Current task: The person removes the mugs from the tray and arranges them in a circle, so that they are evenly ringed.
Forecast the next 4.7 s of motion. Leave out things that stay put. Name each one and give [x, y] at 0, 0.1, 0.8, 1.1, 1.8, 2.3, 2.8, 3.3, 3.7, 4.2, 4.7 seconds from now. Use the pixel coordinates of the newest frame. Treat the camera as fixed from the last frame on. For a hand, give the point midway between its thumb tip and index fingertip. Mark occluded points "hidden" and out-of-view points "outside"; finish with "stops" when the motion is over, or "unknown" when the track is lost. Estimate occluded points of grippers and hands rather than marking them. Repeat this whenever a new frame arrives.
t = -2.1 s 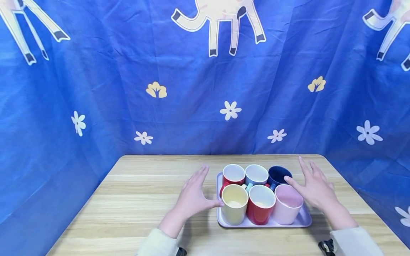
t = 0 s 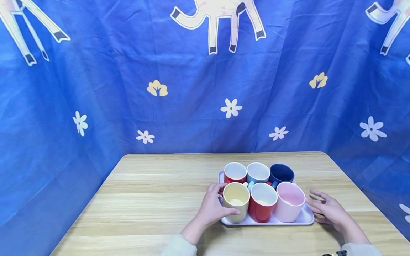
pale yellow mug: [236, 202] [236, 202] [236, 201] [236, 202] [235, 201] [236, 190] [231, 177] [210, 166] [197, 165] [187, 165] [182, 165]
left hand: [224, 200] [224, 200] [226, 200] [226, 200] [225, 197] [226, 185] [221, 172] [200, 163] [186, 161] [176, 160] [172, 161]
right hand: [300, 196] [299, 198] [296, 204] stops

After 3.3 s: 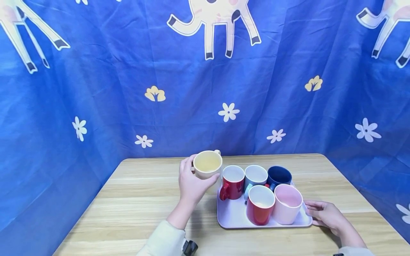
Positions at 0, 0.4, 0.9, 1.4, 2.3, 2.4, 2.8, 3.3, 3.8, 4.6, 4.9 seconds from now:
pale yellow mug: [208, 169] [195, 168] [185, 168] [181, 168] [178, 169] stops
left hand: [198, 166] [184, 164] [175, 163] [170, 165] [168, 166] [168, 167] [167, 168] [167, 169] [166, 170] [169, 172] [174, 172]

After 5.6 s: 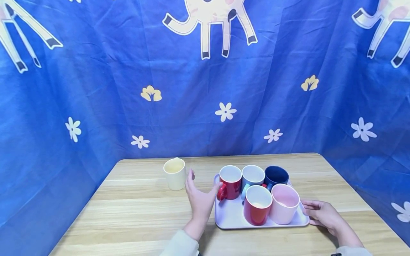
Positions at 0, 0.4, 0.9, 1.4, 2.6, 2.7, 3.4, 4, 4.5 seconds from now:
bright red mug with white inside: [258, 205] [258, 205] [258, 205] [258, 205] [258, 205] [258, 205] [257, 200] [257, 191] [247, 187]
left hand: [195, 176] [209, 181] [225, 187] [240, 197] [249, 200] [249, 200] [248, 195] [248, 185] [239, 182]

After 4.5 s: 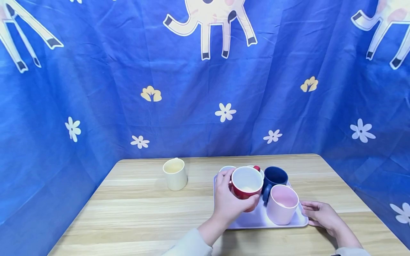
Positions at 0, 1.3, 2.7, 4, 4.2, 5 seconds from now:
bright red mug with white inside: [246, 188] [199, 189] [154, 195] [148, 185] [149, 182] [152, 181]
left hand: [238, 183] [189, 184] [141, 190] [134, 180] [134, 179] [138, 178]

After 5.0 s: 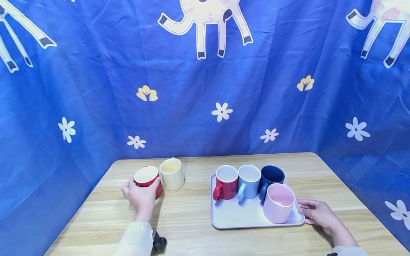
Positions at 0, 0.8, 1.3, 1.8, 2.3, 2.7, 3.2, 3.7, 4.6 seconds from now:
left hand: [135, 178] [136, 178] [137, 178] [135, 177] [135, 178] [149, 173] [181, 170] [208, 172] [249, 190]

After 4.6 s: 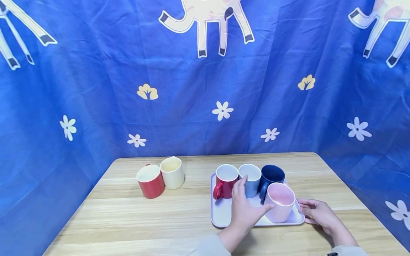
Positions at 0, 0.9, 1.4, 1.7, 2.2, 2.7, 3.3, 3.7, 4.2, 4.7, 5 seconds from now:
pink mug: [279, 203] [279, 203] [280, 202] [280, 202] [280, 202] [279, 199] [277, 190] [268, 178] [247, 167] [221, 161] [209, 163]
left hand: [250, 190] [268, 197] [269, 196] [272, 198] [272, 199] [272, 195] [270, 185] [260, 173] [238, 162] [212, 156] [199, 157]

